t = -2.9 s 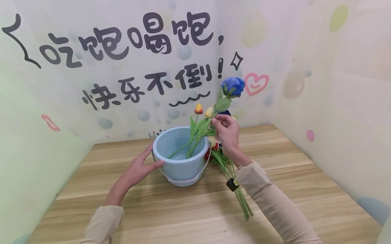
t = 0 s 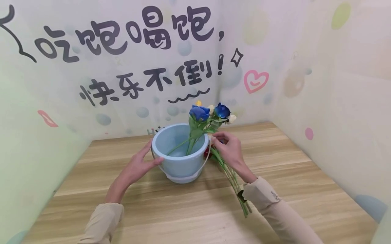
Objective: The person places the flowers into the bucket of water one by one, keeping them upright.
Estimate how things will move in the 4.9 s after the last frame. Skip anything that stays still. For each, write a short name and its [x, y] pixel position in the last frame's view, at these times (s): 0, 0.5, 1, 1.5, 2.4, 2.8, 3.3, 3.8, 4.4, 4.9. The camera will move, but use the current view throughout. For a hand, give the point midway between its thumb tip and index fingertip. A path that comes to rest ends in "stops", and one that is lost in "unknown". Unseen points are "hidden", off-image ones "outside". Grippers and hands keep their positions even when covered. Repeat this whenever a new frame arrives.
blue rose: [230, 162] [230, 162] [230, 162] [230, 162] [230, 162] [230, 162] [230, 161] [232, 161] [234, 158] [238, 153]
right hand: [211, 138] [230, 145] [237, 151] [236, 160] [233, 165] [232, 166] [232, 165] [233, 164] [235, 161] [238, 156]

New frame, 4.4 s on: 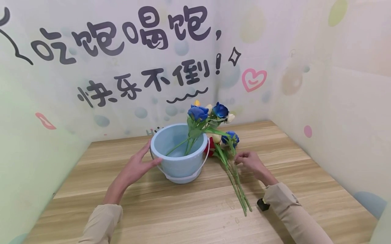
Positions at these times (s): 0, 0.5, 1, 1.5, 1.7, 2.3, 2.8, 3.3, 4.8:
blue rose: [233, 157] [237, 153] [240, 145] [243, 138] [244, 135] [247, 129] [244, 123] [237, 120] [230, 110]
right hand: [234, 160] [237, 155] [240, 149] [242, 144] [242, 142] [245, 136] [242, 133] [235, 130] [223, 118]

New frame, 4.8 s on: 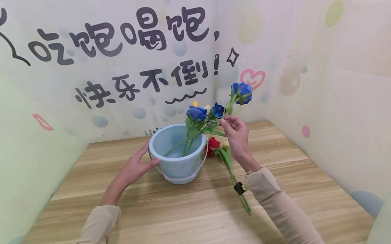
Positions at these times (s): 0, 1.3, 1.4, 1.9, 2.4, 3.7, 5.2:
blue rose: [228, 110] [234, 105] [233, 104] [224, 107] [214, 112] [208, 118] [210, 121]
right hand: [221, 119] [224, 113] [223, 114] [214, 119] [206, 127] [200, 136] [224, 140]

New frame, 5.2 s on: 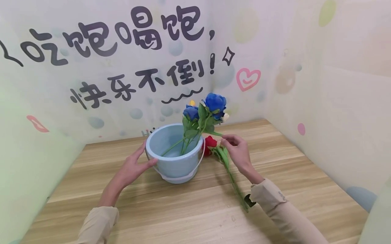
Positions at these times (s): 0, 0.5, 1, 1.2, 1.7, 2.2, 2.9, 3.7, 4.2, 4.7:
right hand: [221, 138] [232, 144] [232, 152] [232, 157] [231, 166] [230, 170] [228, 175] stops

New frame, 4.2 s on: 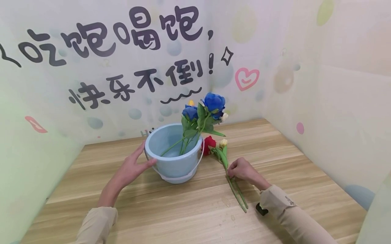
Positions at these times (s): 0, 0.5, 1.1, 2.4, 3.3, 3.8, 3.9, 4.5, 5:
cream tulip: [227, 170] [228, 170] [229, 169] [234, 148] [231, 133] [225, 130] [223, 130] [221, 125] [220, 125]
right hand: [228, 175] [228, 175] [228, 173] [233, 149] [228, 136] [223, 132] [222, 131] [220, 127] [220, 124]

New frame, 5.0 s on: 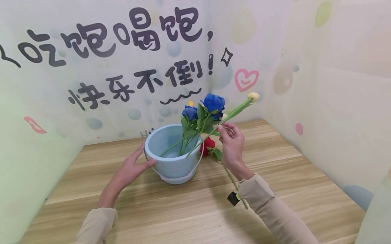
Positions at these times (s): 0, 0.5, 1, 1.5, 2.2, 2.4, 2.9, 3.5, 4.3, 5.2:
cream tulip: [220, 125] [218, 124] [211, 127] [207, 128] [204, 127] [204, 127] [202, 127] [202, 128] [204, 136] [204, 136]
right hand: [219, 125] [216, 125] [207, 131] [200, 136] [197, 138] [197, 139] [196, 140] [196, 141] [204, 149] [230, 156]

